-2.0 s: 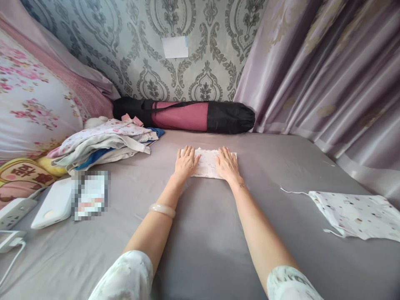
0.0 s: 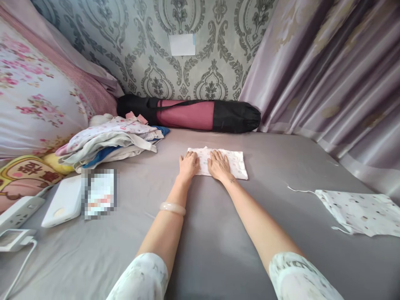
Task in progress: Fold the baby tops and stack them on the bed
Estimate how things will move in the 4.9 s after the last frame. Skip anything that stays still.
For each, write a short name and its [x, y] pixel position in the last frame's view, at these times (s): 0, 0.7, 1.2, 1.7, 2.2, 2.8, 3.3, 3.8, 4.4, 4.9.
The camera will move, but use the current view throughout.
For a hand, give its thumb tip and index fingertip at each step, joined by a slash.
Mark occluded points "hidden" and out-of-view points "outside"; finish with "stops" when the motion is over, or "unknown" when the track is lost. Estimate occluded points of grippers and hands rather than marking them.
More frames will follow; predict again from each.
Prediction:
left hand: [197, 159]/[198, 158] [184, 153]/[188, 151] [184, 153]/[187, 151] [179, 152]/[183, 150] [175, 152]/[179, 149] [176, 152]/[180, 150] [178, 152]/[182, 150] [190, 151]/[193, 148] [198, 154]/[201, 150] [206, 162]/[204, 157]
right hand: [209, 160]/[210, 152] [200, 155]/[201, 149] [199, 157]/[200, 151] [192, 157]/[195, 150] [185, 156]/[187, 150] [187, 156]/[189, 148] [189, 158]/[191, 151] [207, 158]/[209, 151] [212, 156]/[214, 149] [215, 158]/[218, 152]

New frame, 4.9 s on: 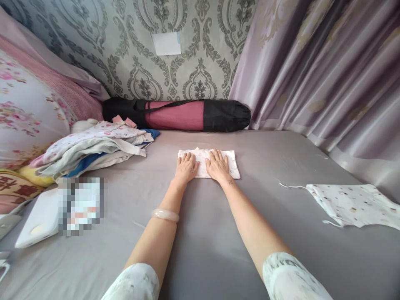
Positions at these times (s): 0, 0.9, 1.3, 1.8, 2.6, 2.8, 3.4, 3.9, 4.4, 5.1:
white baby top with pale pink print: [206, 164] [206, 164] [206, 164] [206, 164] [206, 164] [207, 163] [207, 164] [208, 159] [213, 168] [210, 178]
left hand: [198, 163]/[197, 158] [198, 161]/[193, 155] [197, 161]/[193, 155] [204, 160]/[202, 152] [191, 153]/[193, 151] [187, 152]/[189, 151] [186, 154]/[188, 152] [184, 143]/[186, 143] [180, 164]/[187, 163] [179, 193]/[187, 190]
right hand: [207, 159]/[210, 152] [219, 156]/[225, 151] [219, 155]/[224, 151] [210, 158]/[211, 151] [222, 155]/[219, 151] [226, 157]/[220, 153] [225, 154]/[222, 152] [232, 146]/[228, 145] [242, 167]/[231, 164] [244, 192]/[230, 187]

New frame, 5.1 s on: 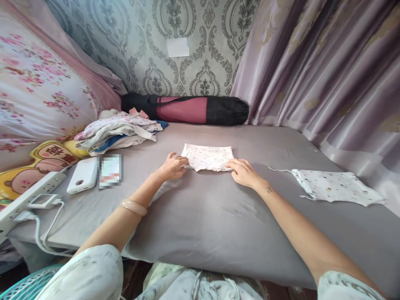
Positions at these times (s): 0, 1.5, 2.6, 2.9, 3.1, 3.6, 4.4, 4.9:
left hand: [182, 168]/[189, 167] [200, 152]/[194, 147] [198, 154]/[195, 148] [198, 153]/[195, 148] [200, 152]/[196, 146] [205, 156]/[202, 150] [209, 158]/[207, 152] [204, 154]/[205, 149]
right hand: [236, 171]/[225, 168] [218, 154]/[221, 149] stops

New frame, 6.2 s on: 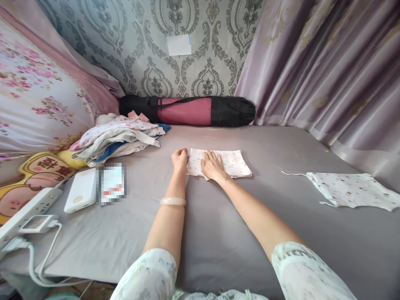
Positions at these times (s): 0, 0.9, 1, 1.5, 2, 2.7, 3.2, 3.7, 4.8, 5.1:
left hand: [184, 152]/[187, 150] [182, 150]/[185, 148] [182, 150]/[185, 148] [179, 149]/[181, 146] [179, 149]/[181, 147] [181, 148]/[184, 146] [200, 162]/[204, 156] [202, 157]/[206, 153] [209, 161]/[210, 154] [210, 163]/[210, 157]
right hand: [202, 160]/[204, 153] [193, 158]/[196, 151] [193, 158]/[196, 151] [185, 158]/[189, 152] [187, 157]/[190, 150] [190, 156]/[191, 150] [205, 161]/[204, 153] [211, 158]/[210, 150] [224, 159]/[224, 152] unknown

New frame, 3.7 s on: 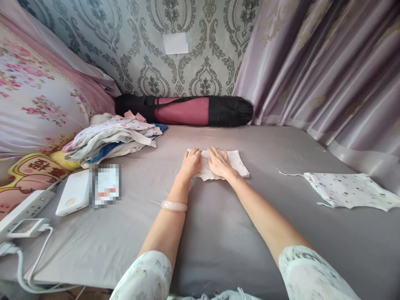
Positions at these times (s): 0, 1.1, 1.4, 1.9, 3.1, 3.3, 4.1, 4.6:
left hand: [199, 158]/[203, 153] [206, 161]/[207, 154] [207, 163]/[207, 157] [198, 155]/[200, 151] [186, 156]/[183, 155] [187, 158]/[183, 160] [191, 160]/[188, 161] [198, 155]/[192, 157]
right hand: [208, 158]/[207, 150] [221, 160]/[222, 152] unknown

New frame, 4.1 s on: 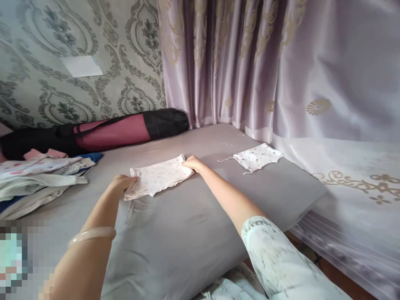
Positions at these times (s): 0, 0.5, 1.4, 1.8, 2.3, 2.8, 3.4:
white baby top with pale pink print: [159, 177] [160, 176] [246, 155] [258, 153] [255, 156] stops
left hand: [137, 179]/[133, 181] [140, 172]/[134, 176] [226, 155]/[227, 160] [241, 154]/[241, 158] [239, 158]/[239, 162] [239, 160]/[239, 163] [245, 167]/[242, 169]
right hand: [183, 165]/[183, 167] [185, 165]/[185, 166] [262, 140]/[263, 142] [278, 139]/[277, 141] [277, 145]/[275, 145] [273, 149]/[271, 148] [261, 149]/[263, 147]

